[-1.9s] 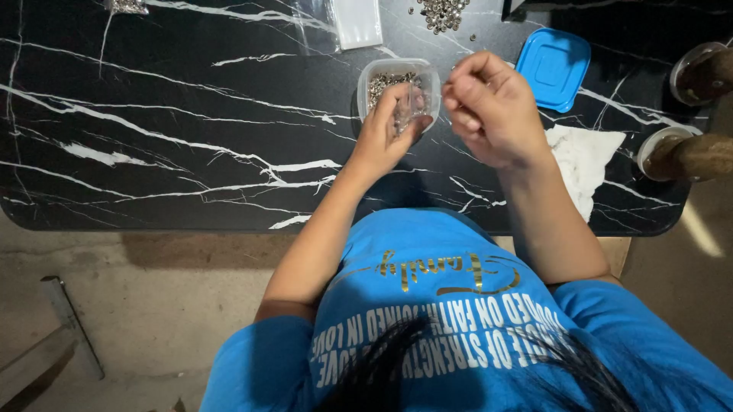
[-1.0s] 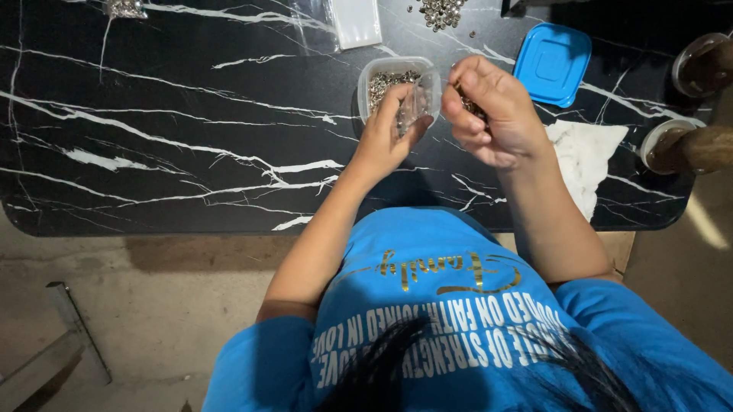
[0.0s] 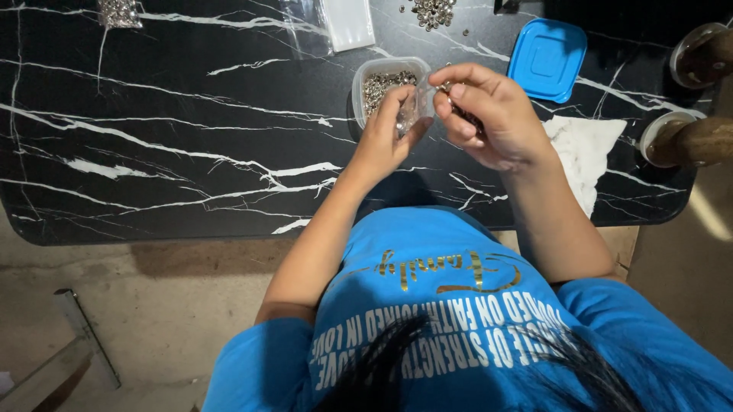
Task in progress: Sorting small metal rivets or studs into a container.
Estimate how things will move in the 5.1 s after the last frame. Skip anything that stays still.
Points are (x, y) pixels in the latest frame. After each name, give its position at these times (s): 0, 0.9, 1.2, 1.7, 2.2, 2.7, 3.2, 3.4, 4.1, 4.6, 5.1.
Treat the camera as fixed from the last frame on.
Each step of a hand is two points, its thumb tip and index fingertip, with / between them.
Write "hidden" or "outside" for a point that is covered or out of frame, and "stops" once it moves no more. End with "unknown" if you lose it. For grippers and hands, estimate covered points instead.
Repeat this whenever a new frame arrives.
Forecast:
handful of metal rivets: (460, 105) (468, 108) (472, 109) (470, 107) (469, 106) (447, 101) (460, 102) (469, 106) (472, 105) (469, 101) (483, 108)
right hand: (457, 91)/(438, 82) (451, 99)/(434, 92) (444, 112)/(430, 102) (453, 93)/(444, 87) (471, 79)/(440, 82) (451, 104)/(429, 84) (446, 100)/(434, 96) (442, 105)/(427, 92) (442, 102)/(429, 88) (441, 104)/(447, 92) (477, 93)/(463, 72)

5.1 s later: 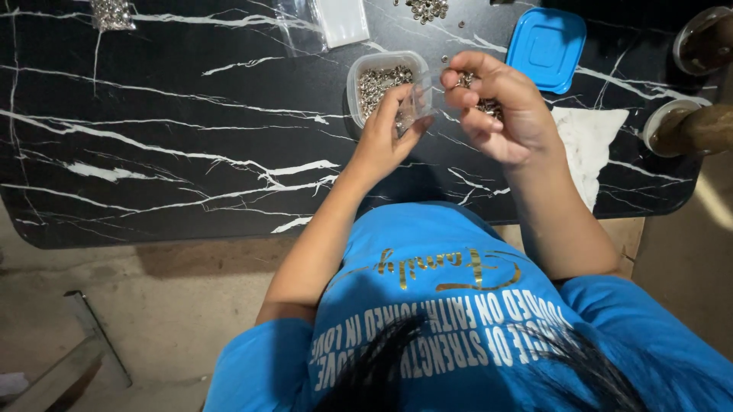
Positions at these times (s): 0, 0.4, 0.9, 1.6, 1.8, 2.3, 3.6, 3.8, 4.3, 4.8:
small clear plastic bag: (415, 105) (411, 110) (418, 110) (416, 114) (418, 115) (430, 117) stops
handful of metal rivets: (481, 101) (479, 102) (479, 92) (488, 104) (491, 106) (492, 117) (501, 116) hidden hidden hidden
left hand: (430, 123)/(413, 88) (424, 125)/(412, 92) (431, 127)/(421, 91) (432, 130)/(421, 100) (427, 130)/(422, 100) (429, 140)/(431, 103) (433, 143)/(433, 105) (428, 142)/(432, 104) (441, 139)/(434, 105) (435, 141)/(432, 105)
right hand: (475, 86)/(460, 65) (467, 84)/(457, 66) (452, 87)/(441, 76) (483, 88)/(465, 72) (489, 86)/(468, 77) (487, 100)/(466, 90) (467, 110)/(456, 94) (459, 119)/(450, 96) (481, 102)/(470, 106) (464, 109)/(449, 92)

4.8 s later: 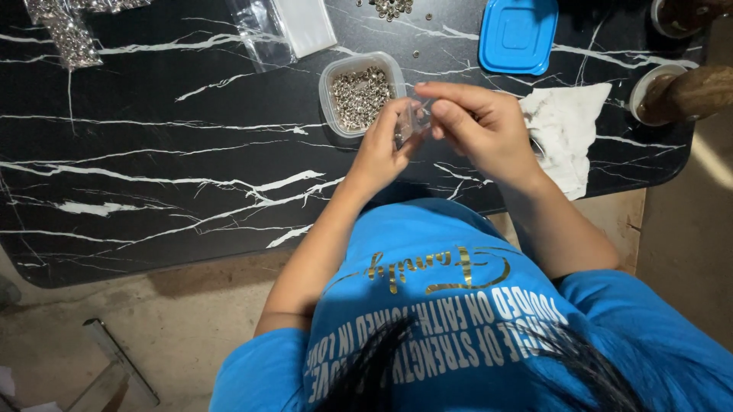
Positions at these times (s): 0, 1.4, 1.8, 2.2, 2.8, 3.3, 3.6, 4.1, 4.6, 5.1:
small clear plastic bag: (413, 119) (398, 113) (401, 114) (386, 113) (391, 113) (391, 111) (385, 112) (369, 106) (384, 113) (387, 109)
handful of metal rivets: hidden (460, 93) hidden hidden hidden hidden (454, 92) (434, 97) (440, 99) (447, 101)
left hand: (420, 139)/(412, 104) (415, 126)/(400, 98) (415, 125)/(401, 96) (404, 124)/(389, 98) (406, 126)/(390, 98) (404, 124)/(385, 98) (401, 122)/(384, 97) (388, 119)/(373, 95) (401, 121)/(385, 97) (401, 125)/(388, 101)
right hand: (439, 107)/(422, 91) (455, 67)/(439, 64) (426, 102)/(411, 93) (504, 25)/(493, 31) (495, 34)/(492, 31) (418, 103)/(426, 95) (456, 58)/(437, 71) (428, 78)/(414, 71) (406, 108)/(392, 92) (444, 82)/(404, 72)

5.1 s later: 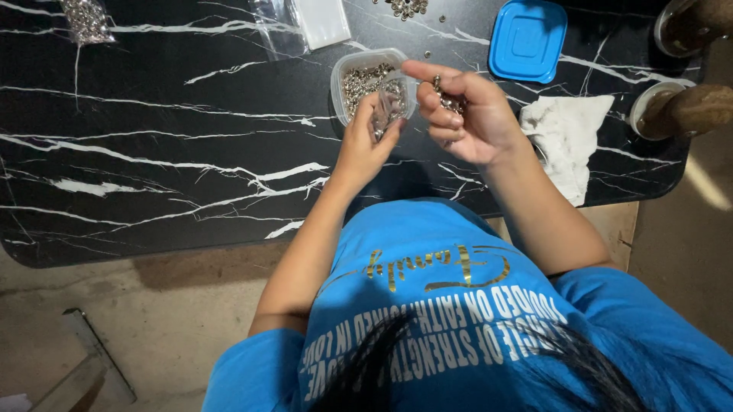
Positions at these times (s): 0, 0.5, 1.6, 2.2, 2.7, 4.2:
right hand: (449, 82)/(410, 70) (417, 102)/(412, 71) (455, 76)/(429, 68) (443, 77)/(421, 92) (445, 81)/(428, 78) (461, 70)/(438, 77)

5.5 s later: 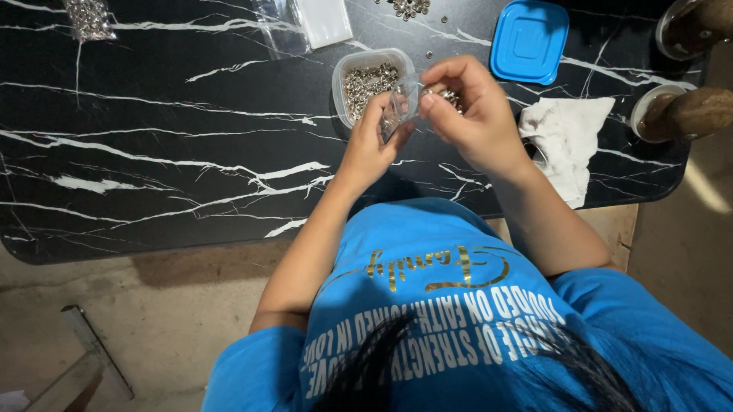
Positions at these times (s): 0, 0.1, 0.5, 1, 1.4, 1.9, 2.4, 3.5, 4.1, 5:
handful of metal rivets: (451, 101) (451, 102) (452, 101) (454, 101) (455, 101) (458, 103) (462, 105) (472, 88) (471, 93) (470, 102)
right hand: (429, 101)/(427, 80) (425, 101)/(430, 87) (437, 93)/(418, 84) (449, 83)/(431, 95) (456, 78)/(419, 65) (433, 95)/(417, 89) (458, 80)/(432, 69) (479, 63)/(444, 50) (436, 94)/(420, 85) (498, 60)/(453, 91)

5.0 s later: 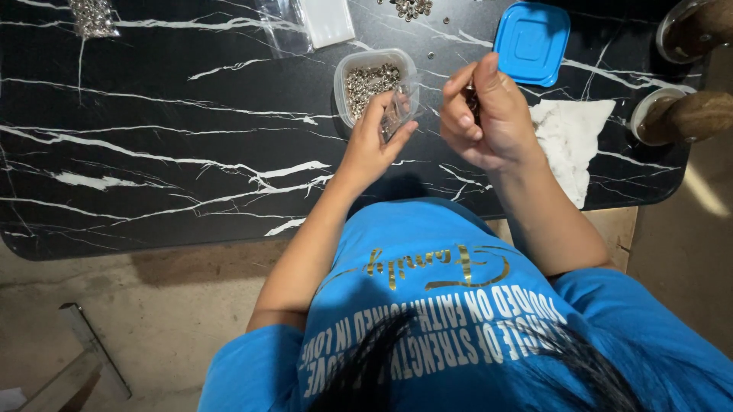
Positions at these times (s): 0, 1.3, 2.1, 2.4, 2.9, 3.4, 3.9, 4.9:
handful of metal rivets: (471, 101) (460, 100) (452, 123) (459, 107) (471, 95) (458, 93) hidden hidden
right hand: (499, 59)/(454, 90) (454, 81)/(449, 67) (441, 90)/(419, 61) (462, 73)/(431, 44) (472, 65)/(453, 68) (452, 95)/(427, 63) (413, 122)/(408, 76) (453, 82)/(438, 77)

